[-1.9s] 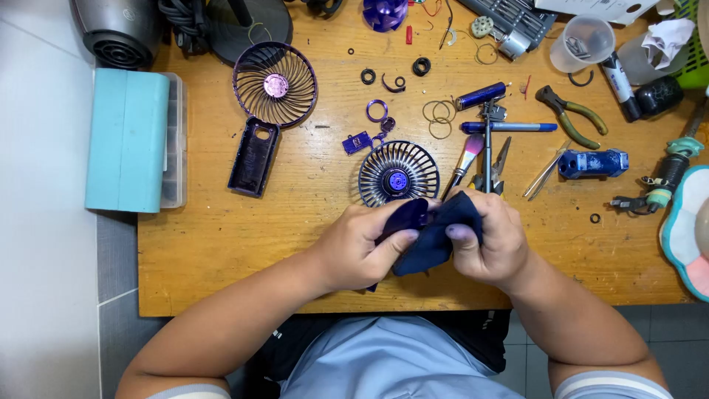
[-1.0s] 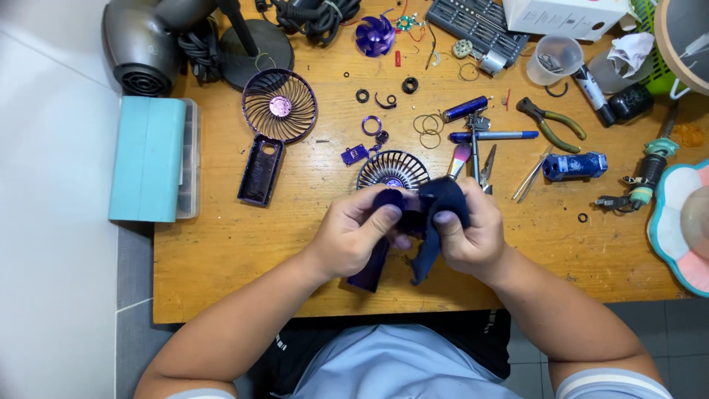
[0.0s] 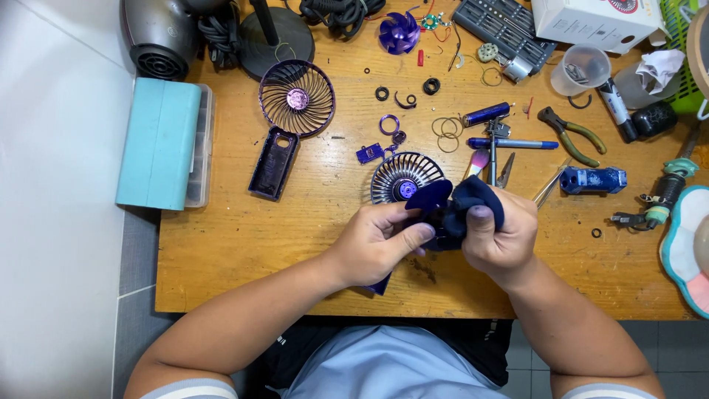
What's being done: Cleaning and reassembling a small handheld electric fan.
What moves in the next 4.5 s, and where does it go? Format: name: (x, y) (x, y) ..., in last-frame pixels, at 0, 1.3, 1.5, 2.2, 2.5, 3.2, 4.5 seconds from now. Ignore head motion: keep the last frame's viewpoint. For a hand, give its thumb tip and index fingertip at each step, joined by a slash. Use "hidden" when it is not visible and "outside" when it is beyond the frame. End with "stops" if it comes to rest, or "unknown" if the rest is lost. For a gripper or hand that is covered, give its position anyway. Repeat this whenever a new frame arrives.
purple three-blade fan propeller: (431, 211) (416, 222) (416, 219) (423, 228) (420, 222) (412, 215) (419, 227)
dark blue cleaning cloth: (471, 208) (459, 227) (459, 227) (454, 224) (456, 224) (455, 217) (457, 224)
left hand: (429, 230)/(439, 217) (423, 235)/(430, 229) (420, 226)/(427, 225) (421, 223)/(422, 232) (423, 214)/(427, 231) (411, 211)/(424, 215) (423, 228)/(428, 233)
right hand: (485, 205)/(470, 226) (467, 209)/(459, 218) (452, 217)/(455, 221) (460, 215)/(451, 229) (461, 215)/(448, 215) (449, 211)/(452, 208) (460, 212)/(456, 218)

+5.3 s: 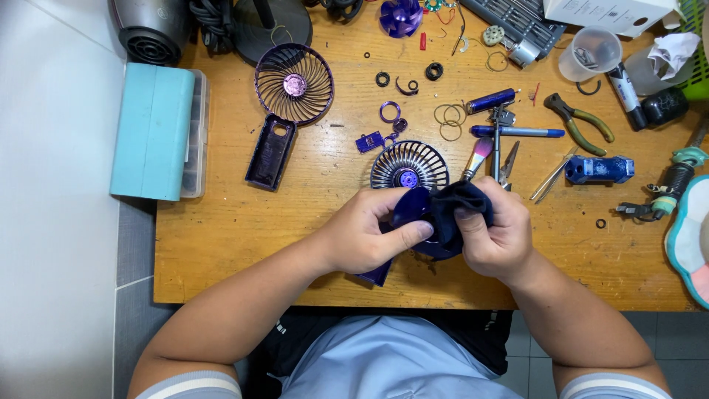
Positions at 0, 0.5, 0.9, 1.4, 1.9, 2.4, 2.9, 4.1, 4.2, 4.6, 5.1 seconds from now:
purple three-blade fan propeller: (418, 217) (419, 213) (415, 213) (415, 215) (414, 235) (411, 225) (417, 205) (429, 242) (429, 239) (419, 186) (434, 203)
dark blue cleaning cloth: (456, 213) (461, 203) (457, 215) (451, 207) (448, 231) (455, 226) (463, 209) (462, 229) (462, 225) (482, 210) (463, 204)
left hand: (422, 224)/(423, 225) (420, 217)/(423, 224) (423, 214)/(420, 223) (418, 208)/(414, 225) (420, 225)/(414, 242) (414, 216)/(406, 236) (421, 209)/(421, 217) (423, 233)/(426, 243) (422, 225)/(428, 234) (406, 196)/(420, 173) (424, 222)/(430, 195)
right hand: (460, 195)/(455, 207) (465, 189)/(457, 196) (455, 203)/(458, 209) (455, 195)/(453, 203) (449, 227)/(447, 234) (443, 222)/(437, 219) (458, 194)/(463, 201) (453, 217)/(443, 223) (456, 216)/(445, 215) (512, 210)/(474, 177) (461, 206)/(460, 197)

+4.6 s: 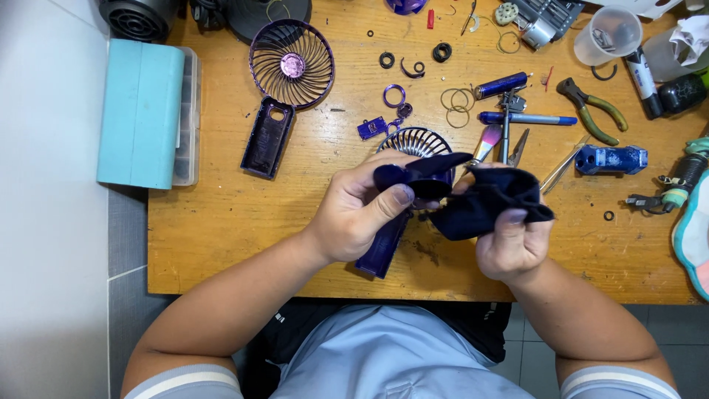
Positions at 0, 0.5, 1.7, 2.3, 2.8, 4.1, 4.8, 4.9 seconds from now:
purple three-blade fan propeller: (427, 178) (440, 196) (425, 187) (429, 194) (426, 174) (447, 196) (498, 180) (528, 171)
dark blue cleaning cloth: (491, 204) (470, 197) (455, 210) (453, 217) (461, 198) (507, 194) (479, 217) (478, 206)
left hand: (412, 190)/(427, 165) (429, 216)/(437, 188) (424, 208)/(435, 199) (424, 211)/(438, 205) (416, 186)/(428, 174) (443, 230)/(435, 176) (414, 210)/(411, 215) (403, 206)/(418, 198)
right hand: (523, 204)/(483, 168) (469, 200)/(467, 189) (480, 195)/(477, 187) (479, 191)/(471, 201) (494, 192)/(466, 188) (452, 199)/(469, 190) (499, 207)/(501, 163) (530, 200)/(545, 195)

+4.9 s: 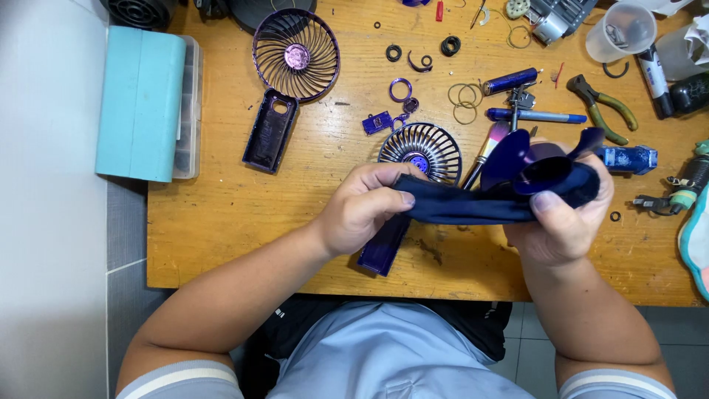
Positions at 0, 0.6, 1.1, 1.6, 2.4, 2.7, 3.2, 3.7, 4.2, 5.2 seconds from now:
purple three-blade fan propeller: (541, 167) (502, 144) (476, 185) (471, 191) (439, 198) (445, 174) (445, 177) (476, 163) (456, 172) (460, 182)
dark blue cleaning cloth: (487, 203) (467, 184) (438, 180) (437, 188) (436, 201) (430, 165) (433, 159) (445, 166) (436, 162) (444, 216)
left hand: (410, 201)/(426, 193) (407, 177)/(429, 169) (439, 211)/(420, 138) (436, 196)/(441, 187) (429, 192)/(452, 169) (420, 191)/(444, 155) (412, 208)/(441, 163) (423, 221)/(449, 161) (416, 223)/(437, 155) (440, 256)/(462, 198)
right hand: (542, 197)/(557, 192) (507, 167)/(559, 120) (470, 194)/(499, 162) (469, 191)/(487, 176) (457, 187)/(450, 158) (439, 201)/(463, 146) (434, 205)/(455, 156) (461, 188)/(491, 135) (443, 196)/(457, 145) (452, 205)/(449, 160)

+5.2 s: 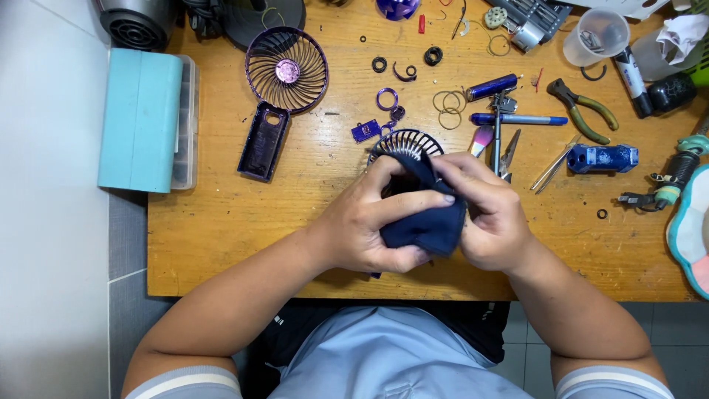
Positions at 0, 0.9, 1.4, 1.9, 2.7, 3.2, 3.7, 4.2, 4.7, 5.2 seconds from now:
purple three-blade fan propeller: (441, 184) (439, 184) (436, 175) (441, 187) (451, 168) (450, 166) (464, 164) (455, 163) (443, 176) (471, 158)
dark blue cleaning cloth: (427, 216) (422, 218) (421, 208) (415, 160) (414, 143) (408, 143) (417, 185) (408, 155) (430, 144) (427, 153)
left hand: (425, 255)/(441, 199) (416, 248)/(436, 208) (407, 238)/(442, 204) (398, 205)/(416, 152) (401, 208)/(406, 142) (399, 209)/(402, 143) (400, 191)/(395, 121) (397, 194)/(384, 126) (399, 206)/(411, 157) (420, 227)/(446, 196)
right hand: (435, 206)/(430, 164) (435, 215)/(431, 172) (420, 242)/(437, 159) (428, 233)/(452, 154) (461, 182)/(462, 166) (463, 182)/(462, 166) (461, 183)/(480, 172) (450, 182)/(456, 166) (440, 197)/(449, 190) (462, 176)/(467, 154)

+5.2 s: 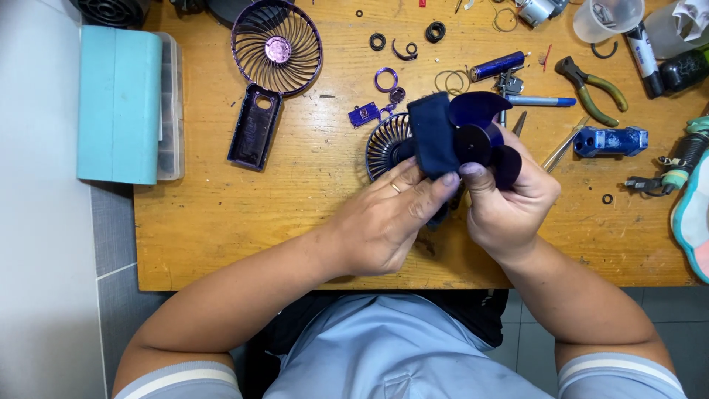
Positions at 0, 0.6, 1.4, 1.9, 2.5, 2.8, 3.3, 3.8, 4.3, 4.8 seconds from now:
purple three-blade fan propeller: (477, 142) (470, 134) (440, 146) (419, 172) (421, 172) (426, 171) (410, 174) (413, 171) (425, 161) (472, 145)
dark blue cleaning cloth: (431, 137) (430, 166) (383, 149) (390, 146) (405, 133) (400, 133) (398, 125) (397, 124) (397, 129) (386, 155)
left hand: (422, 216)/(452, 184) (407, 206)/(407, 137) (362, 146)/(352, 73) (377, 155)/(381, 84) (386, 168)/(391, 102) (382, 196)/(403, 158) (382, 156)/(378, 92) (373, 149)/(363, 82) (382, 161)/(376, 95) (373, 202)/(330, 164)
right hand: (468, 163)/(473, 138) (459, 165)/(465, 162) (443, 168)/(443, 154) (423, 192)/(435, 178) (429, 187)/(428, 151) (435, 188)/(438, 147) (425, 192)/(418, 165) (429, 190)/(423, 172) (428, 181)/(452, 142) (487, 166)/(485, 115)

